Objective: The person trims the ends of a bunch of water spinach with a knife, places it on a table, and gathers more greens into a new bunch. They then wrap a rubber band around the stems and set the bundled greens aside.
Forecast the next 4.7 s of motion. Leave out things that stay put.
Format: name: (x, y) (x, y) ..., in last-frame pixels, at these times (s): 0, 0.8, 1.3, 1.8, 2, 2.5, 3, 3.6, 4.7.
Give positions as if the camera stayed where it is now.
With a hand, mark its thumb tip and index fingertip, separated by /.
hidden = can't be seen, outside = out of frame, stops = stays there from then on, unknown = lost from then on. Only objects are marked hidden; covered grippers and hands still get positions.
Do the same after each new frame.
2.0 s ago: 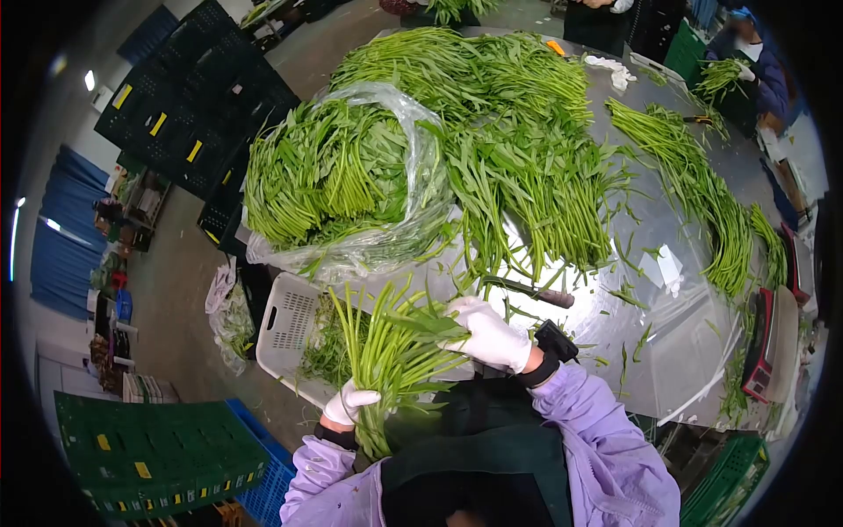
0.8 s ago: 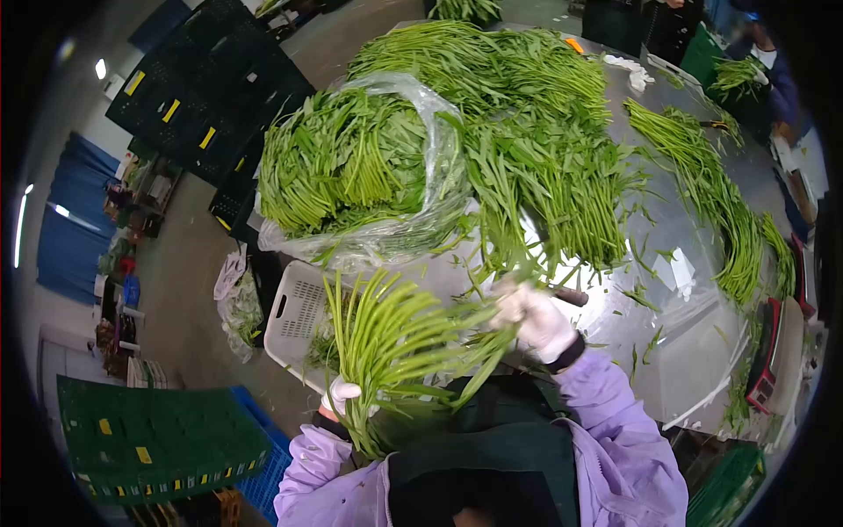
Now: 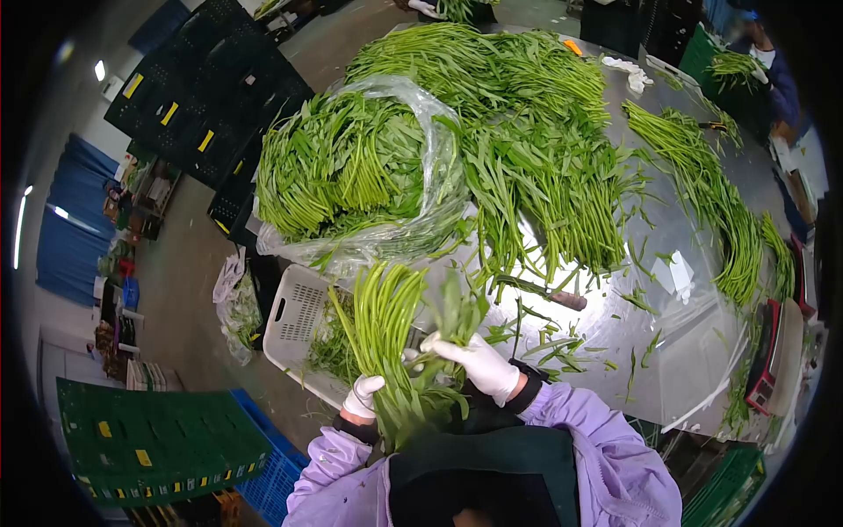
bunch of water spinach: (390, 353) (400, 349) (411, 361) (402, 370) (398, 369) (412, 373) (413, 366) (412, 372) (419, 376)
handful of loose spinach leaves: (457, 314) (531, 263) (509, 270) (451, 331) (444, 334) (461, 339) (466, 342) (496, 332) (477, 333)
left hand: (383, 379)/(406, 353) (410, 389)/(421, 361) (419, 405)/(428, 380) (392, 412)/(417, 382) (389, 410)/(413, 385) (403, 412)/(416, 391) (406, 404)/(420, 380) (404, 414)/(420, 385) (405, 423)/(416, 398)
right hand: (436, 347)/(426, 349) (504, 291)/(488, 280) (485, 301)/(478, 289) (470, 354)/(464, 331) (465, 355)/(462, 329) (470, 370)/(476, 360) (480, 373)/(474, 347) (497, 365)/(493, 370) (469, 371)/(468, 366)

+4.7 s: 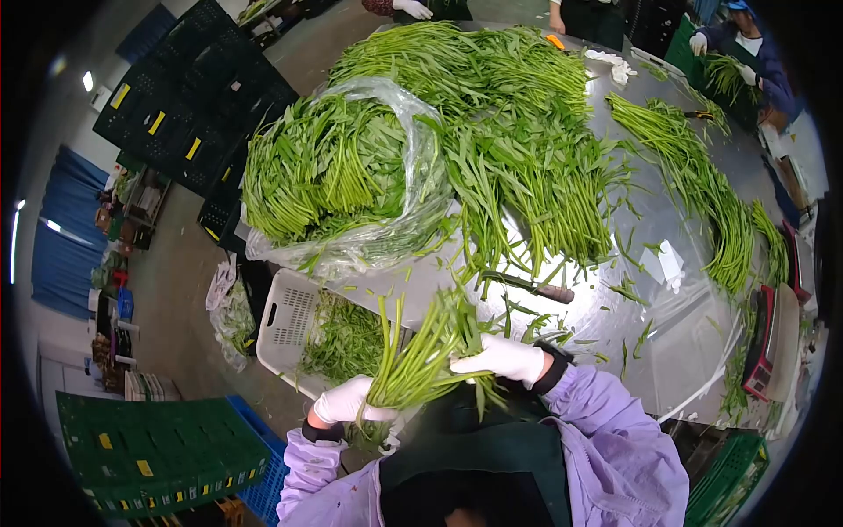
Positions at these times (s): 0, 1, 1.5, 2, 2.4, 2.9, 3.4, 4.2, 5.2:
bunch of water spinach: (406, 374) (386, 373) (402, 375) (404, 378) (391, 381) (333, 388) (314, 396) (273, 420) (305, 413)
handful of loose spinach leaves: (461, 329) (514, 300) (464, 324) (461, 330) (437, 338) (359, 331) (331, 344) (284, 323) hidden
left hand: (394, 421)/(404, 396) (379, 416)/(394, 387) (390, 422)/(406, 391) (390, 423)/(402, 404) (380, 426)/(393, 406) (345, 432)/(352, 398) (325, 437)/(337, 412) (282, 450)/(290, 425) (320, 451)/(324, 418)
right hand: (454, 367)/(454, 363) (492, 329)/(483, 325) (449, 379)/(429, 370) (448, 382)/(428, 379) (428, 388)/(406, 379) (352, 391)/(338, 376) (325, 395)/(322, 395) (289, 335)/(299, 328) (304, 394)/(313, 393)

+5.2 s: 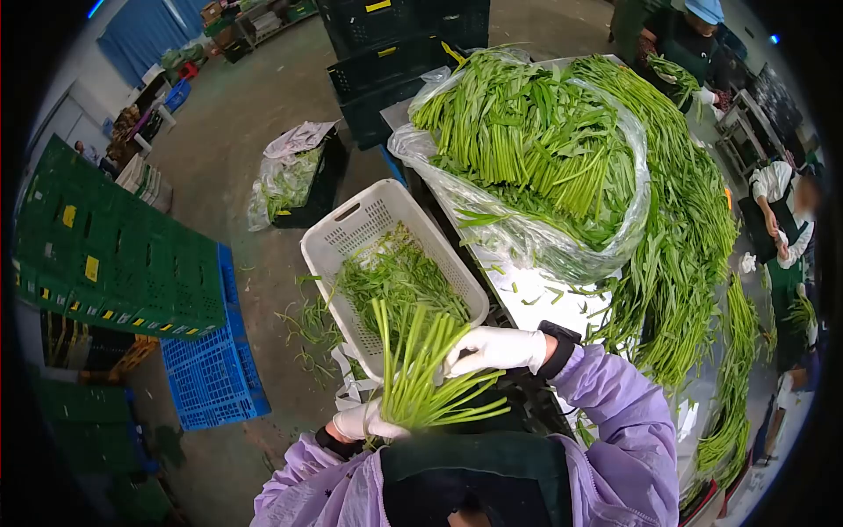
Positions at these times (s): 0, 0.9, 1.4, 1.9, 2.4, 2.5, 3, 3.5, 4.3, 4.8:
bunch of water spinach: (419, 389) (414, 381) (428, 381) (423, 379) (409, 387) (409, 388) (413, 384) (415, 380) (425, 370) (407, 360)
left hand: (409, 438)/(426, 400) (406, 427)/(419, 407) (416, 427)/(430, 408) (412, 424)/(428, 402) (395, 428)/(412, 412) (392, 431)/(409, 415) (392, 427)/(412, 407) (397, 425)/(413, 410) (410, 416)/(425, 396) (391, 406)/(408, 381)
right hand: (451, 375)/(450, 374) (464, 372)/(465, 364) (454, 379)/(472, 359) (448, 355)/(458, 358) (457, 364)/(457, 373) (463, 359)/(463, 370) (441, 365)/(448, 339) (480, 337)/(483, 330) (460, 355)/(470, 350) (501, 337)/(502, 333)

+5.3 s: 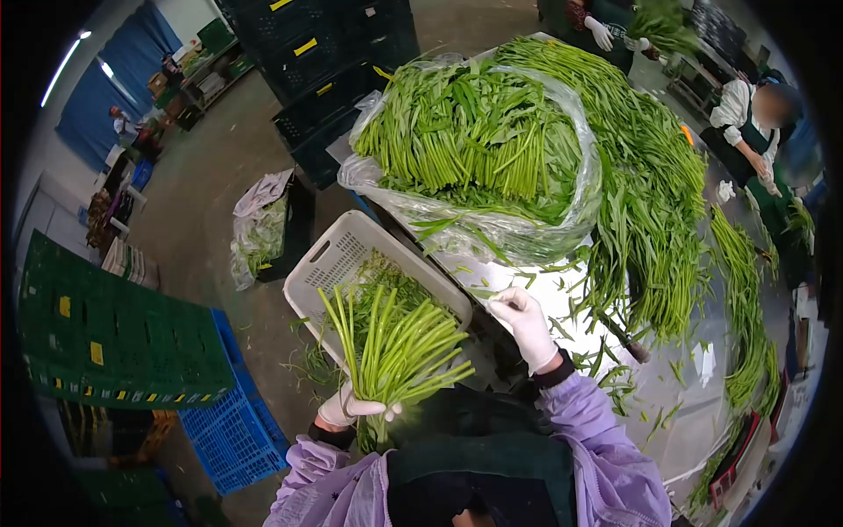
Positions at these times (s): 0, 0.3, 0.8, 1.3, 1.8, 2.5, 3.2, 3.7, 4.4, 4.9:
bunch of water spinach: (389, 366) (390, 366) (378, 369) (464, 384) (482, 370) hidden hidden hidden (450, 326) (515, 312)
left hand: (382, 410)/(395, 383) (388, 409)/(401, 386) (382, 415)/(394, 385) (442, 428)/(450, 412) (353, 330)/(361, 307) (499, 459)/(529, 426) outside unknown
right hand: (489, 310)/(490, 308) (442, 360)/(433, 354) (490, 355)/(493, 345) (494, 332)/(466, 312) (567, 322)/(556, 271) (501, 370)/(502, 324) (535, 359)/(536, 308) (374, 434)/(352, 392) (561, 285)/(565, 233) (618, 334)/(615, 308)

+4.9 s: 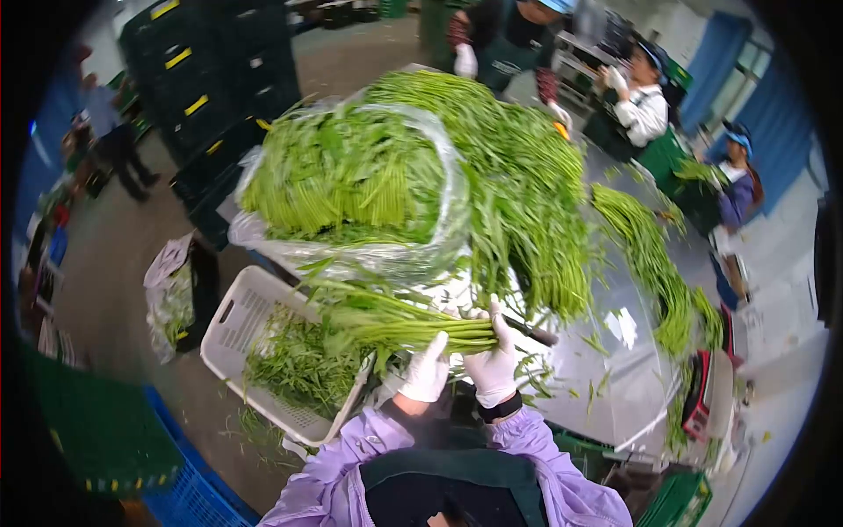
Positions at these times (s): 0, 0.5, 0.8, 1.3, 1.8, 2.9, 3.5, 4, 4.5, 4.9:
bunch of water spinach: (395, 327) (480, 330) (489, 334) (520, 312) (509, 298) (576, 350) (607, 311) (627, 317) (601, 307) (644, 346)
left hand: (439, 334)/(443, 317) (491, 371)/(496, 364) (509, 384)/(509, 376) (536, 377)/(533, 367) (533, 367)/(532, 360) (581, 398)/(581, 388) (623, 363)/(618, 352) (634, 370)/(631, 357) (597, 371)/(596, 362) (618, 407)/(622, 373)
right hand: (499, 323)/(491, 302) (499, 402)/(482, 394) (499, 410)/(490, 415) (545, 353)/(542, 356) (551, 390)/(555, 387) (592, 364)/(599, 362) (641, 365)/(639, 358) (641, 367)/(643, 364) (608, 383)/(600, 363) (615, 375)/(606, 365)

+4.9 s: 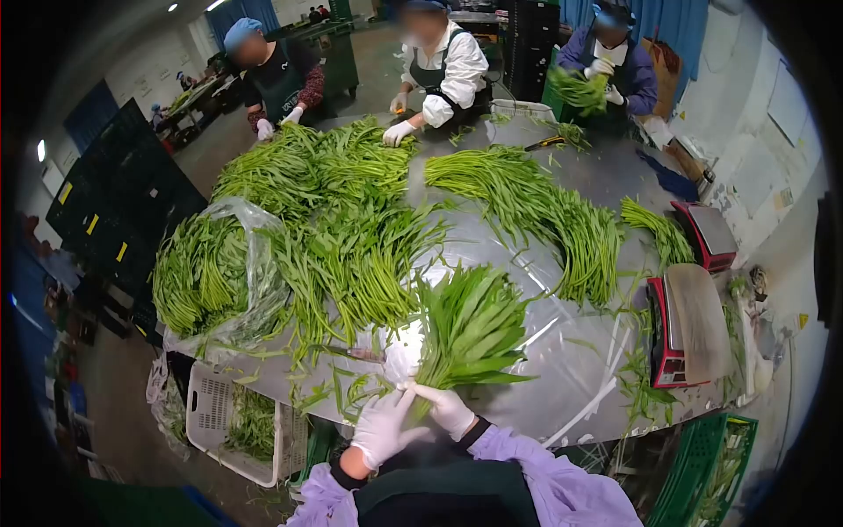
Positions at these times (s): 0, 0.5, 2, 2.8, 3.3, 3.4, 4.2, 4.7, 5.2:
bunch of water spinach: (461, 340) (374, 400) (377, 380) (349, 393) (370, 376) (377, 376) (650, 191) (601, 250) (535, 248)
left hand: (423, 428)/(411, 388) (359, 347)/(396, 331) (458, 367)/(458, 337) (428, 380)/(436, 365) (447, 369)/(454, 349) (445, 368)/(449, 352) (411, 359)/(409, 343) (413, 366)/(410, 345) (281, 391)/(273, 375)
right hand: (418, 387)/(407, 377) (436, 397)/(437, 375) (449, 375)/(442, 337) (435, 389)/(431, 349) (449, 395)/(442, 365) (461, 409)/(454, 383) (631, 249)/(641, 244) (622, 273)/(633, 263) (466, 293)/(464, 289)

